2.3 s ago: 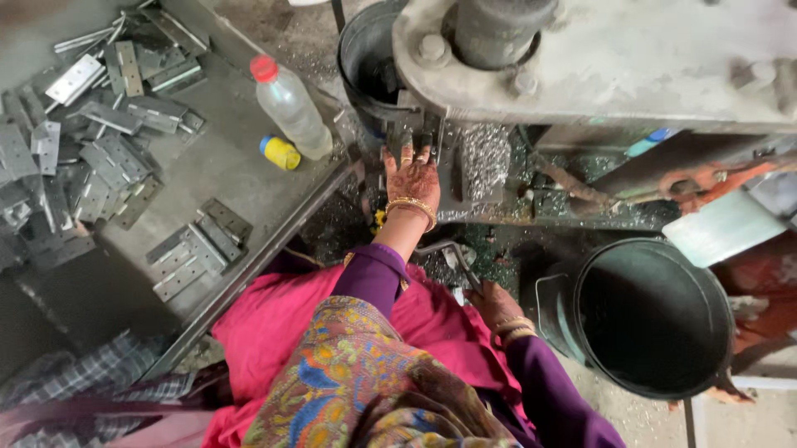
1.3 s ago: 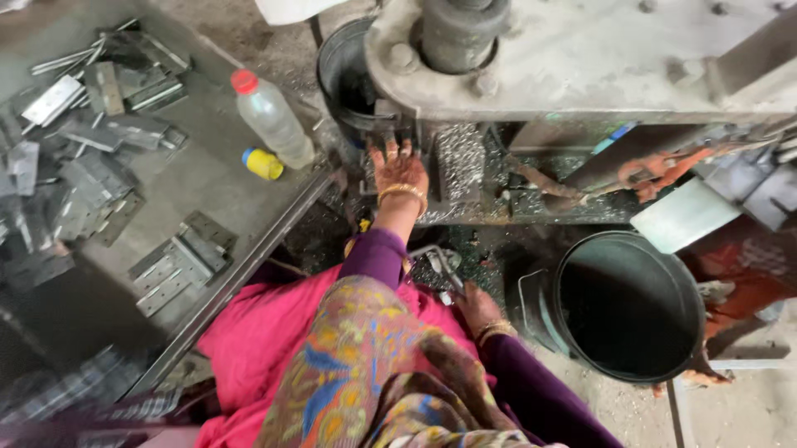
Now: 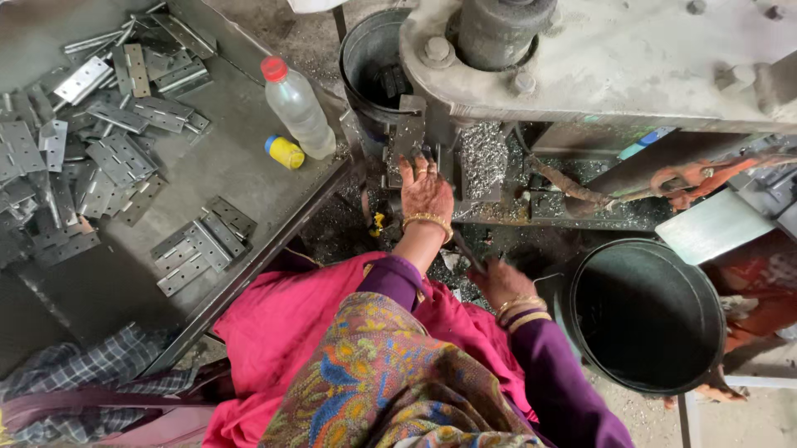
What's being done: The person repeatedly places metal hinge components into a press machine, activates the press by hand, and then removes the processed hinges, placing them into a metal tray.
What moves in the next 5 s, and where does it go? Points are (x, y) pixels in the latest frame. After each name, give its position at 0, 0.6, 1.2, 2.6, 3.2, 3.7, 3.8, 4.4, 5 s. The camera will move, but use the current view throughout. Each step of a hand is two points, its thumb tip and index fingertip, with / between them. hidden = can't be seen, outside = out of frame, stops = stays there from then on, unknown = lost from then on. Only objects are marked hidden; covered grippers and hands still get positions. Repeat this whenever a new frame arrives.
bent metal press lever: (463, 246) (465, 256) hidden (457, 243) (466, 257) (458, 261) (471, 263) (462, 263) (458, 264)
steel hinge: (427, 154) (426, 149) (428, 141) (439, 123) (439, 123) (439, 123) hidden hidden hidden
steel hinge: (214, 240) (214, 240) (214, 240) (197, 209) (420, 171) (424, 157) (433, 161) (426, 159) (426, 155)
left hand: (438, 191)/(431, 182) (430, 192)/(431, 175) (431, 177)/(430, 166) (227, 228)/(189, 218) (437, 198)/(427, 172) (440, 189)/(438, 174) (442, 195)/(440, 182) (432, 195)/(429, 179) (434, 180)/(435, 166)
right hand: (469, 276)/(485, 272) (466, 288)/(471, 280) (465, 284)/(476, 288) (462, 284)/(474, 282) (475, 292)/(491, 274) (468, 298)/(477, 296) (473, 297)/(481, 294) (465, 295)/(477, 293) (466, 292)/(479, 294)

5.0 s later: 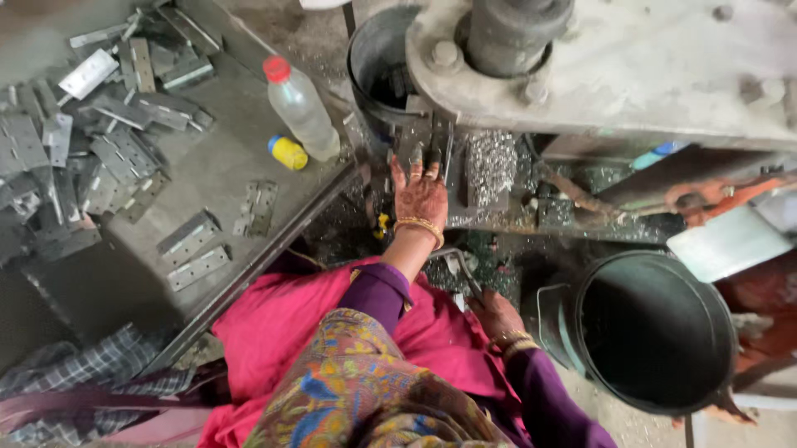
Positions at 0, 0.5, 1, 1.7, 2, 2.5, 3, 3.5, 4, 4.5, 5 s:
bent metal press lever: (463, 266) (467, 251) (469, 249) (466, 246) (459, 255) (459, 266) (468, 264) (470, 251) (473, 249) (482, 253) (479, 252)
steel hinge: (432, 156) (435, 135) (460, 182) hidden hidden hidden hidden hidden hidden hidden hidden
steel hinge: hidden hidden (438, 195) (437, 175) (426, 163) (429, 149) (434, 145) (456, 134) stops
open steel hinge: (255, 208) (255, 208) (255, 208) (255, 208) (255, 208) (255, 208) (255, 208) (255, 208) (248, 194) (228, 226) (278, 202)
left hand: (440, 181)/(442, 166) (437, 181)/(439, 163) (450, 223)/(445, 197) (451, 213)/(436, 199) (434, 197)/(430, 184) (437, 181)/(437, 171) (439, 176)/(438, 162) (415, 168)/(416, 147) (288, 206)/(258, 188) (250, 206)/(228, 196) (313, 195)/(316, 180)
right hand: (470, 295)/(483, 297) (472, 295)/(484, 293) (481, 281)/(497, 276) (475, 280)/(490, 277) (466, 288)/(480, 288) (466, 295)/(478, 292) (465, 290)/(480, 288) (472, 296)/(472, 283) (492, 282)/(510, 257) (497, 283)/(516, 259) (485, 281)/(505, 251)

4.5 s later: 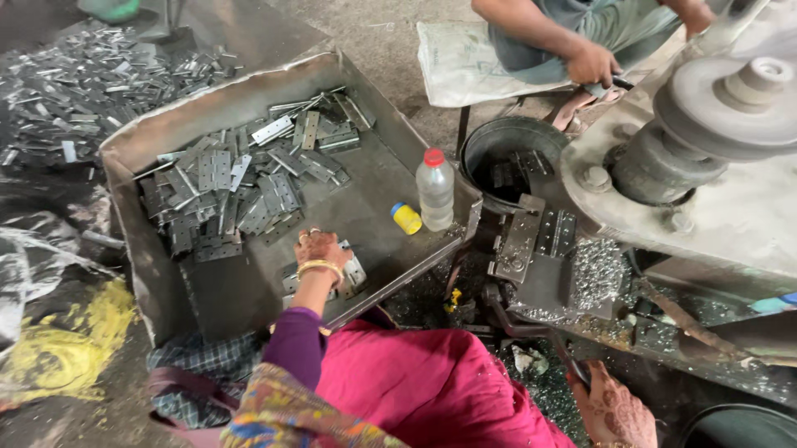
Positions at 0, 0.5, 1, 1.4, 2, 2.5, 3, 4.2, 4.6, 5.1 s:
bent metal press lever: (557, 345) (556, 342) (554, 338) (537, 344) (520, 352) (530, 354) (528, 351) (530, 347) (557, 337) (551, 339)
open steel hinge: (349, 266) (421, 254) (560, 265) (555, 250) (548, 244) (551, 240) (553, 227) (548, 225) hidden hidden
steel hinge: hidden hidden (543, 267) (543, 267) hidden hidden hidden hidden (552, 290) (524, 266)
left hand: (348, 251)/(332, 238) (412, 254)/(417, 241) (536, 291)/(525, 278) (532, 278)/(525, 266) (523, 267)/(519, 254) (525, 260)/(524, 245) (526, 253)/(526, 245) (528, 252)/(526, 237) (545, 297)/(545, 275) (528, 298)/(527, 281)
right hand: (570, 380)/(592, 359) (560, 374)/(584, 348) (554, 371)/(575, 359) (541, 384)/(555, 378) (524, 384)/(536, 389) (530, 388)/(541, 394) (538, 380)/(551, 385) (535, 385)/(550, 387) (563, 363)/(586, 357) (550, 372)/(576, 351)

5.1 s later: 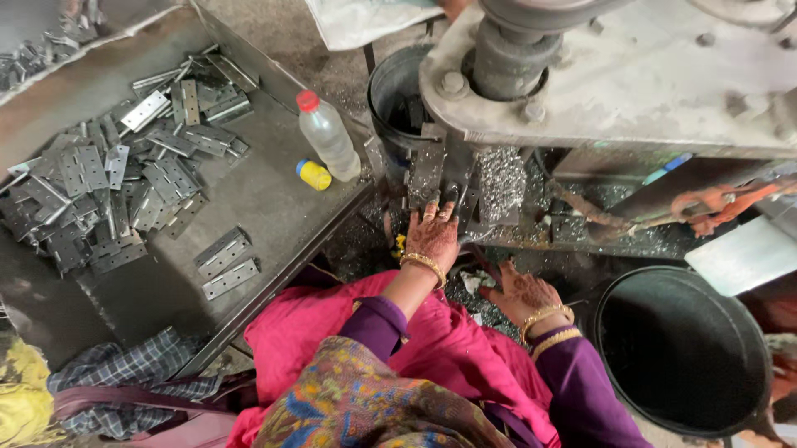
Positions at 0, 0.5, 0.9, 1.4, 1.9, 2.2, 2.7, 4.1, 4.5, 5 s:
bent metal press lever: (481, 260) (474, 258) (472, 263) (470, 266) (473, 272) (470, 269) (472, 278) (444, 261) (456, 266) (482, 288)
steel hinge: (450, 199) (442, 178) (441, 180) (441, 171) (445, 167) (440, 156) (446, 153) (455, 152) stops
folded steel hinge: (230, 279) (230, 279) (230, 279) (230, 279) (230, 279) (230, 279) (230, 279) (236, 251) (244, 242) (443, 243)
left hand: (455, 228)/(454, 212) (444, 209)/(445, 197) (445, 208)/(446, 196) (444, 208)/(444, 198) (444, 205)/(448, 182) (445, 190)/(447, 174) (451, 182)/(452, 164) (261, 253)/(246, 241) (257, 240)/(249, 239) (438, 254)/(440, 229)
right hand: (482, 290)/(505, 266) (479, 296)/(496, 294) (485, 300)/(498, 306) (481, 304)/(490, 309) (479, 304)/(491, 309) (483, 309)/(490, 310) (479, 312)/(491, 315) (496, 283)/(510, 278) (498, 285)/(513, 280) (454, 283)/(466, 239)

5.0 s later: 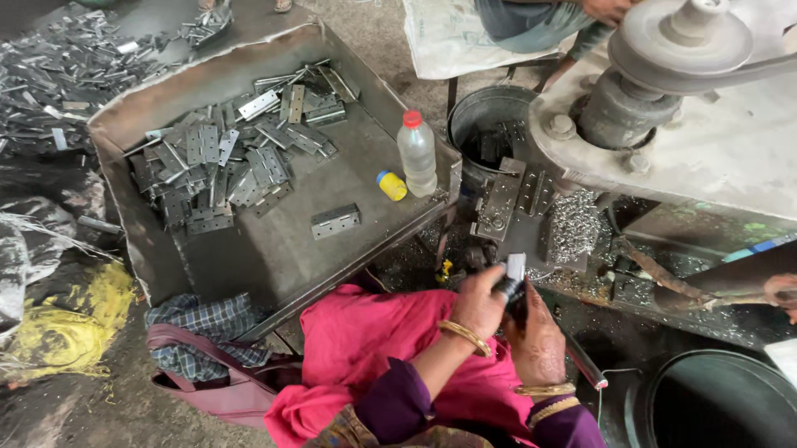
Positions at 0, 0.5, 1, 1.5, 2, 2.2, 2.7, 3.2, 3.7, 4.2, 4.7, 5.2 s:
bent metal press lever: (570, 345) (570, 345) (555, 295) (539, 295) (535, 301) (535, 301) (552, 296) (576, 304) (550, 303) (534, 306) (528, 306) (526, 308)
folded steel hinge: (513, 276) (489, 251) (518, 222) (517, 203) (522, 193) (519, 193) (528, 191) hidden hidden hidden hidden hidden
folded steel hinge: hidden (527, 236) (527, 236) (527, 236) hidden hidden hidden (536, 198) (500, 226) (506, 210) (503, 199) (514, 192)
left hand: (496, 287)/(502, 264) (486, 264)/(486, 249) (515, 256)/(509, 248) (507, 240)/(507, 228) (509, 230)/(509, 219) (511, 226)/(513, 214) (522, 232)/(516, 217) (544, 234)/(539, 222) (511, 258)/(504, 244) (505, 238)/(506, 227) (507, 225)/(506, 213) (510, 224)/(505, 206)
right hand: (506, 319)/(525, 279) (535, 316)/(558, 287) (533, 343)/(549, 337) (524, 349)/(535, 354) (521, 347)/(534, 354) (519, 347)/(532, 356) (531, 346)/(547, 346) (532, 334)/(555, 321) (524, 344)/(546, 334) (521, 354)/(531, 363) (517, 350)/(527, 353) (518, 363)/(518, 354)

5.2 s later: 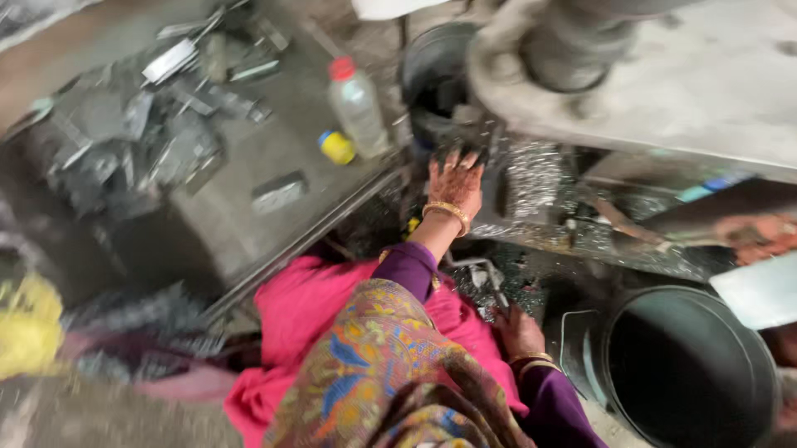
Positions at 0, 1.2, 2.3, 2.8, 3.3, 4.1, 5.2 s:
bent metal press lever: (492, 276) (508, 265) (500, 268) (488, 283) (489, 269) (489, 278) (490, 288)
folded steel hinge: (477, 147) (502, 153) hidden hidden hidden hidden hidden
folded steel hinge: (279, 193) (296, 209) (485, 179) (473, 174) (467, 167) (476, 174) (479, 144)
left hand: (474, 183)/(468, 163) (298, 217)/(282, 205) (484, 208)/(479, 194) (478, 202)/(472, 184) (477, 209)/(472, 195) (472, 212)/(467, 207) (477, 181)/(478, 170)
right hand: (492, 321)/(492, 312) (531, 289)/(547, 278) (501, 301)/(522, 290) (493, 312)/(507, 313) (494, 313)/(505, 315) (491, 309)/(504, 310) (490, 313)/(505, 317)

